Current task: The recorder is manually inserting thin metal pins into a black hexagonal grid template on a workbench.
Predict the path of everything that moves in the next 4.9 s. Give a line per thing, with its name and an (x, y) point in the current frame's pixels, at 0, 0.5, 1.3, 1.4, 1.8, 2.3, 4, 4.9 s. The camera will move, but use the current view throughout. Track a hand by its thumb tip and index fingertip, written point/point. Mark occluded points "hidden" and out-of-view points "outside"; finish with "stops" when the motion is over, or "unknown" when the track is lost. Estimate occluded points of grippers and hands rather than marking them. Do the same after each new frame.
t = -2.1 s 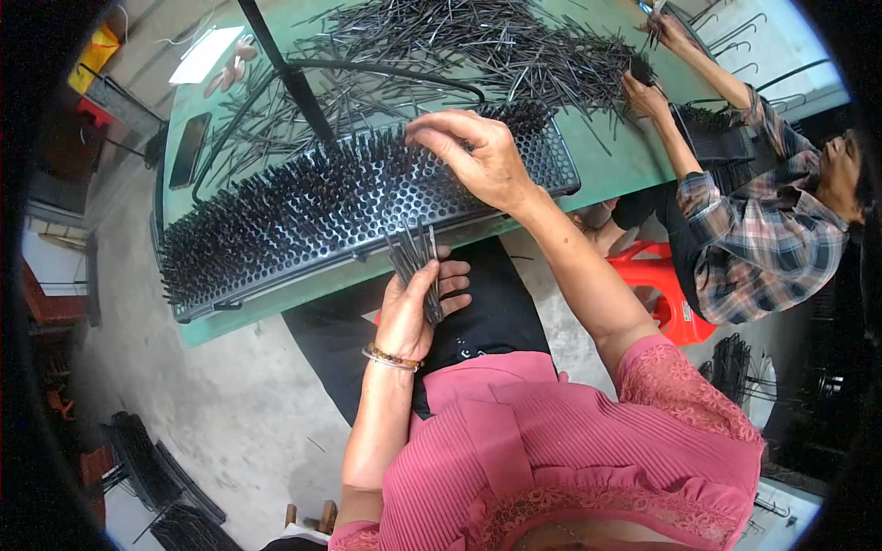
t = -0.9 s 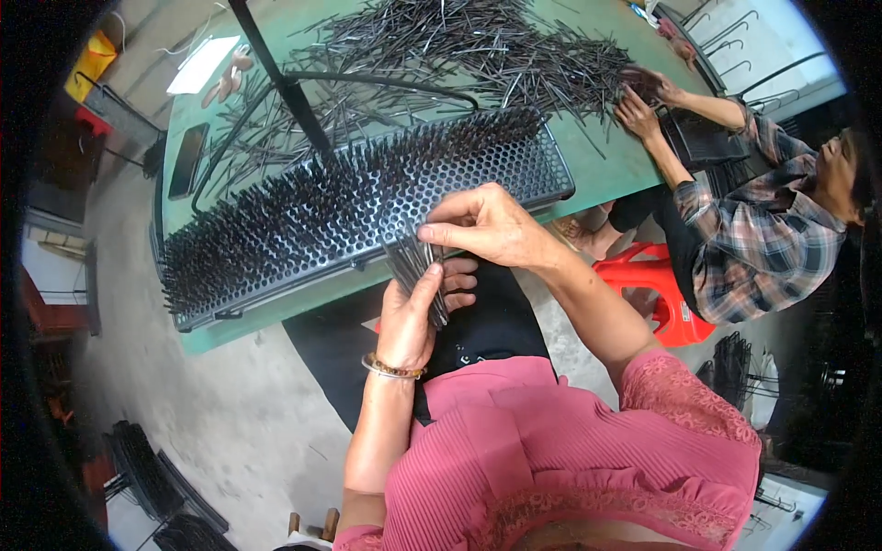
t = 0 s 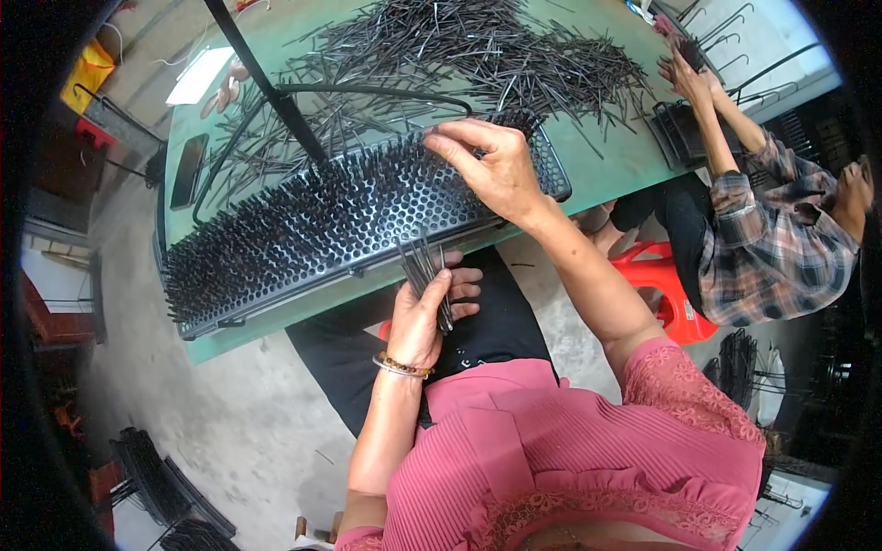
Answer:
right hand: (435, 144)/(437, 135) (430, 168)/(426, 151) (429, 160)/(427, 150) (430, 163)/(430, 152) (424, 163)/(426, 153) (433, 206)/(433, 194) (432, 166)/(432, 150) (432, 168)/(432, 156)

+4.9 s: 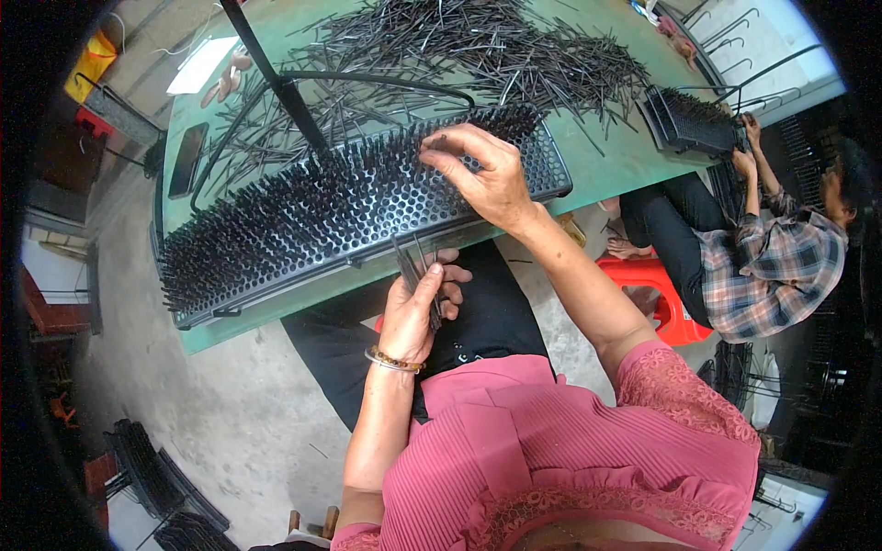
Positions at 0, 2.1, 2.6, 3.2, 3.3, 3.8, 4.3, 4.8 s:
left hand: (437, 264)/(452, 255) (440, 266)/(454, 256) (444, 264)/(459, 255) (434, 261)/(456, 272) (442, 273)/(458, 278) (441, 261)/(449, 252) (427, 271)/(442, 262) (419, 269)/(442, 264)
right hand: (433, 158)/(433, 146) (435, 159)/(432, 149) (418, 153)/(415, 141) (419, 247)/(417, 249) (417, 258)/(420, 263) (410, 155)/(407, 141) (392, 163)/(389, 147) (384, 195)/(374, 174)

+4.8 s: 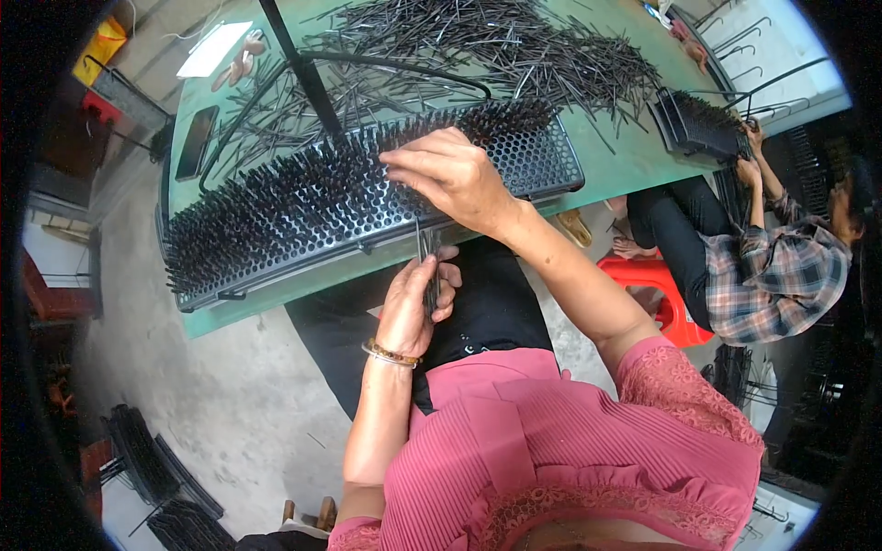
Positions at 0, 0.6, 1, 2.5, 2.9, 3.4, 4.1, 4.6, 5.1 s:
right hand: (398, 180)/(389, 159) (434, 212)/(427, 211) (458, 124)/(446, 121) (429, 156)/(425, 136) (426, 153)/(423, 129) (424, 156)/(425, 137) (424, 165)/(433, 149) (419, 177)/(423, 157) (434, 165)/(426, 147)

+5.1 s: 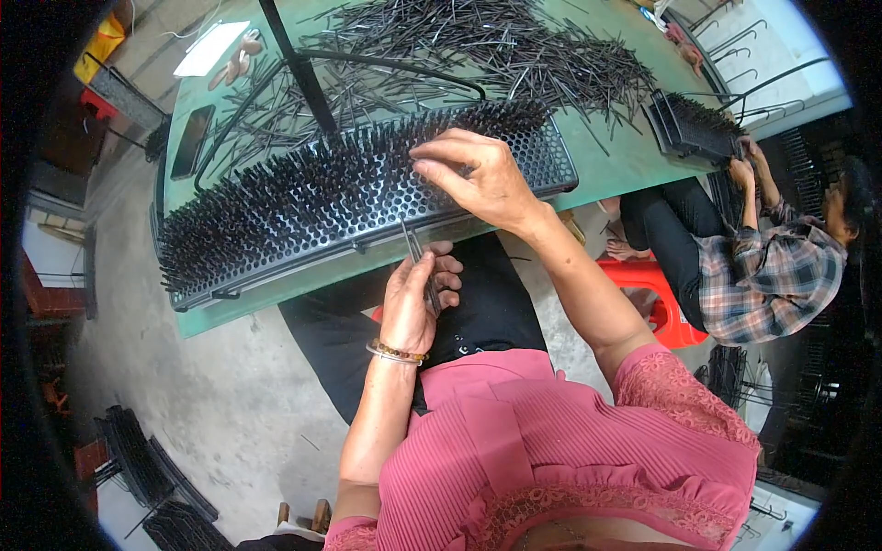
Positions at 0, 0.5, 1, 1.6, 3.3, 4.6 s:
small bunch of thin dark metal pins: (425, 260) (431, 259) (422, 252) (411, 151) hidden hidden
right hand: (429, 165)/(421, 147) (442, 136)/(430, 121) (429, 194)/(428, 177) (419, 155)/(415, 136) (399, 181)/(382, 162) (401, 184)/(376, 170)

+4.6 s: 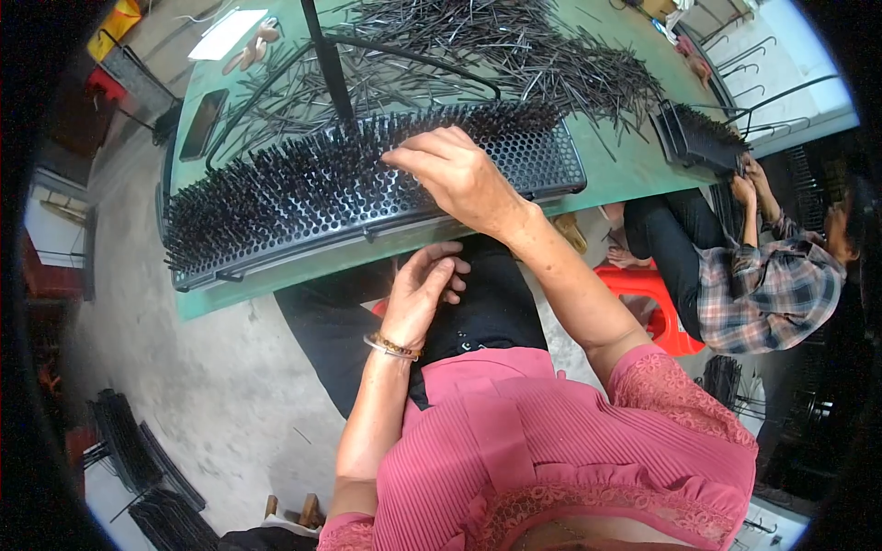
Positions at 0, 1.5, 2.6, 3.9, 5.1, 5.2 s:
left hand: (452, 262)/(459, 249) (398, 308)/(406, 295) (236, 219)/(235, 206) (400, 50)/(386, 13) (424, 89)/(395, 61) (413, 89)/(396, 63)
right hand: (417, 173)/(394, 158) (429, 171)/(407, 153) (532, 152)/(529, 138) (450, 48)/(423, 13) (584, 118)/(583, 113) (584, 132)/(584, 127)

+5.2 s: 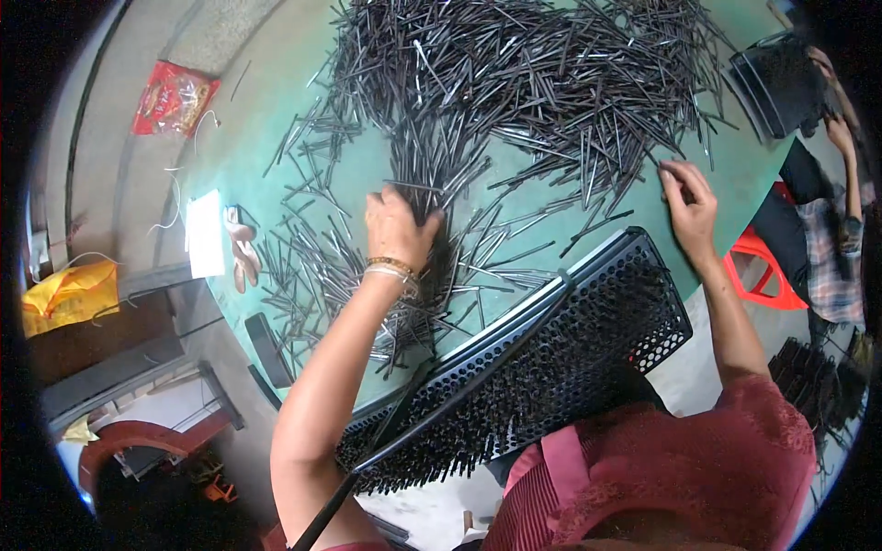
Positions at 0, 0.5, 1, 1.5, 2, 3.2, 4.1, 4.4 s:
large bunch of thin dark metal pins: (423, 193) (417, 196) (382, 183) (356, 185) (367, 208) (203, 246) (195, 400) outside
left hand: (436, 218)/(394, 196) (431, 233)/(390, 206) (394, 216)/(386, 209) (395, 192)/(376, 183) (394, 197)/(381, 188) (176, 223)/(187, 206) (159, 399)/(163, 393) outside/(299, 544)
right hand: (665, 174)/(662, 163) (656, 175)/(654, 166) (656, 175)/(655, 166) (658, 175)/(656, 167) (658, 180)/(656, 171) (215, 220)/(249, 222) (335, 197)/(347, 200) (398, 542)/(360, 513)

